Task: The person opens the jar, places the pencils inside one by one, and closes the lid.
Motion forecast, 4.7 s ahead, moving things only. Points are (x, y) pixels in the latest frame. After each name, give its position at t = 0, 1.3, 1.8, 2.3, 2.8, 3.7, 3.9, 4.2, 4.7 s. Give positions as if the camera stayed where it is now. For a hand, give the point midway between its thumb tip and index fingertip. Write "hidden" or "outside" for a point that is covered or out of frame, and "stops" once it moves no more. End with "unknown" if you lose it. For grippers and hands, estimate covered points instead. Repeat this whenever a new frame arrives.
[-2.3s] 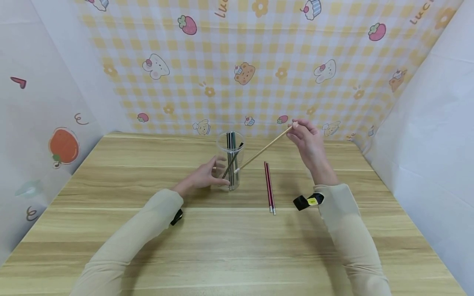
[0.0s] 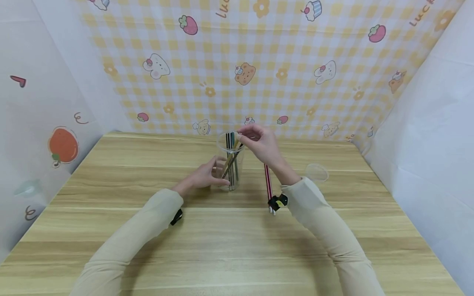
red striped pencil: (270, 188) (270, 188) (270, 188) (271, 189) (272, 191) (277, 194) (277, 192) (278, 186) (272, 174)
right hand: (236, 134) (264, 140) (268, 162) (266, 166) (271, 168) (274, 168) (276, 165) (282, 158) (284, 145)

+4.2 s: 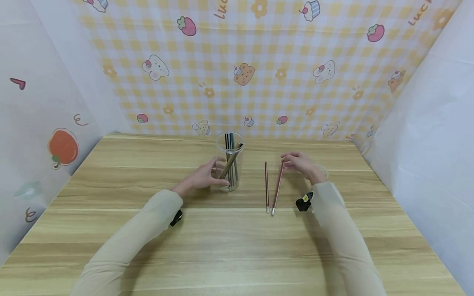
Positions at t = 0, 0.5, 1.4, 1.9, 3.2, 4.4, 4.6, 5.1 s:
red striped pencil: (278, 187) (271, 175) (266, 153) (268, 142) (245, 139) (233, 157) hidden hidden
right hand: (282, 158) (283, 146) (289, 125) (296, 115) (262, 119) (237, 136) (244, 130) (263, 140)

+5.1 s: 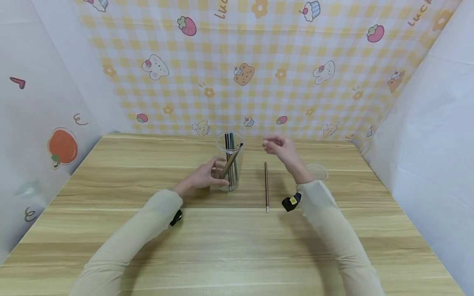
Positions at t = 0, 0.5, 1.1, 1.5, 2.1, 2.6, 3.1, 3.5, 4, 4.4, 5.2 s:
red striped pencil: (267, 187) (267, 187) (266, 187) (266, 187) (276, 190) (277, 187) (277, 182) (274, 176) (269, 163) (267, 156) (265, 137)
right hand: (263, 140) (265, 156) (266, 166) (263, 168) (267, 172) (267, 164) (272, 155) (276, 148) (278, 135) (280, 127) (284, 107)

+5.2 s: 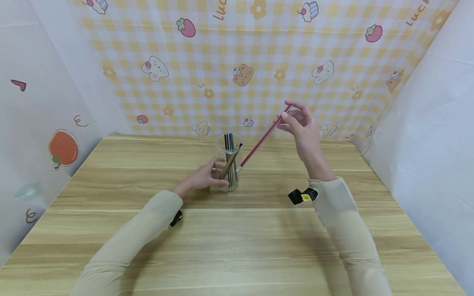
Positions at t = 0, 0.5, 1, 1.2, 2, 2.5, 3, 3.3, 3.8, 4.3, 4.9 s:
red striped pencil: (264, 137) (262, 124) (246, 135) (239, 144) (230, 158) (229, 162) stops
right hand: (282, 107) (288, 100) (262, 116) (249, 124) (234, 140) (240, 137) (263, 133) (278, 133) (301, 140) (317, 150) (320, 162)

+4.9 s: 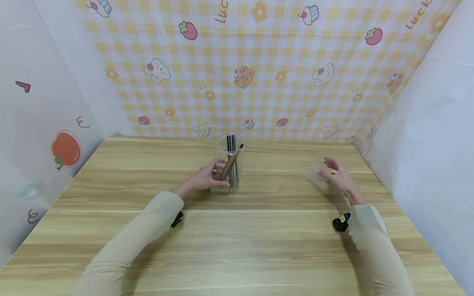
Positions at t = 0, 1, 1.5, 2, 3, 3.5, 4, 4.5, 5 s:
clear plastic jar lid: (317, 173) (317, 174) (317, 173) (314, 165) (299, 158) (290, 159) (280, 154) (270, 147) (258, 142)
right hand: (320, 164) (319, 176) (317, 174) (315, 164) (298, 158) (289, 159) (279, 153) (267, 143) (255, 141)

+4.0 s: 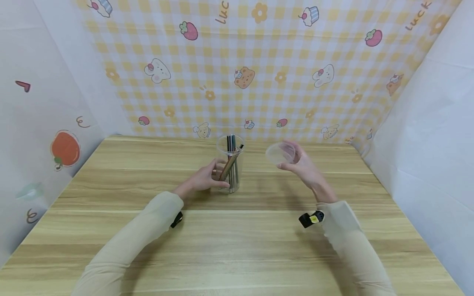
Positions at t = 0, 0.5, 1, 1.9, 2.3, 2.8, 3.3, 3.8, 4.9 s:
clear plastic jar lid: (281, 154) (271, 147) (259, 142) (231, 141) stops
right hand: (279, 153) (267, 143) (255, 141) (226, 141) (224, 142) (219, 143) (216, 142) (217, 143) (218, 139)

